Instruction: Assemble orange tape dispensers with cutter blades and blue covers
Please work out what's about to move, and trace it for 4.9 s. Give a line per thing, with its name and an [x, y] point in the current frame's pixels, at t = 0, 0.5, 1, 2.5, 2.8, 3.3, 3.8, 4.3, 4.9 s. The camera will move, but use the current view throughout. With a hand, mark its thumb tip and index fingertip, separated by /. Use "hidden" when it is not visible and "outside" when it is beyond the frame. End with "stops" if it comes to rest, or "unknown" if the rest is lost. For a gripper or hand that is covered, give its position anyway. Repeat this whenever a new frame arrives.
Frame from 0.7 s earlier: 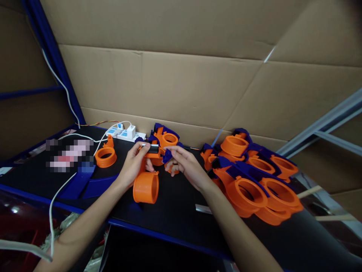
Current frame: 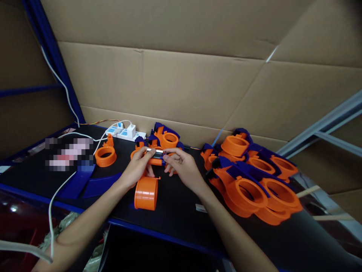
orange tape dispenser body: [148, 181] [147, 182] [150, 181] [152, 167] [166, 157] [136, 159] [137, 164] [152, 150] [159, 161]
small blue plastic end cap: [164, 158] [163, 158] [165, 155] hidden hidden [108, 140] [109, 137] [122, 138] [141, 147]
blue plastic dispenser cover: [101, 186] [101, 186] [101, 186] [101, 186] [101, 186] [101, 186] [137, 164] [179, 139] [172, 149]
left hand: [158, 149]/[155, 154] [157, 149]/[155, 154] [158, 159]/[158, 153] [151, 148]/[150, 142] [140, 137]/[153, 138] [107, 132]/[134, 131] [108, 133]/[134, 130] [129, 136]/[136, 134] [151, 148]/[144, 139]
right hand: [162, 156]/[163, 152] [160, 160]/[162, 152] [162, 161]/[164, 148] [157, 169]/[154, 159] [168, 157]/[161, 159] unknown

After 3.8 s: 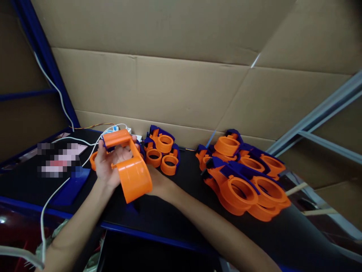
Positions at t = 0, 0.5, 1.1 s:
orange tape dispenser body: [131, 166] [146, 152] [154, 163]
small blue plastic end cap: [103, 141] [115, 142] [136, 150]
blue plastic dispenser cover: [130, 167] [170, 141] [163, 151]
left hand: [102, 137]/[128, 134] [123, 140]/[130, 138] [145, 150]/[139, 142]
right hand: [130, 175]/[129, 175] [178, 144]/[174, 140] [172, 150]/[168, 148]

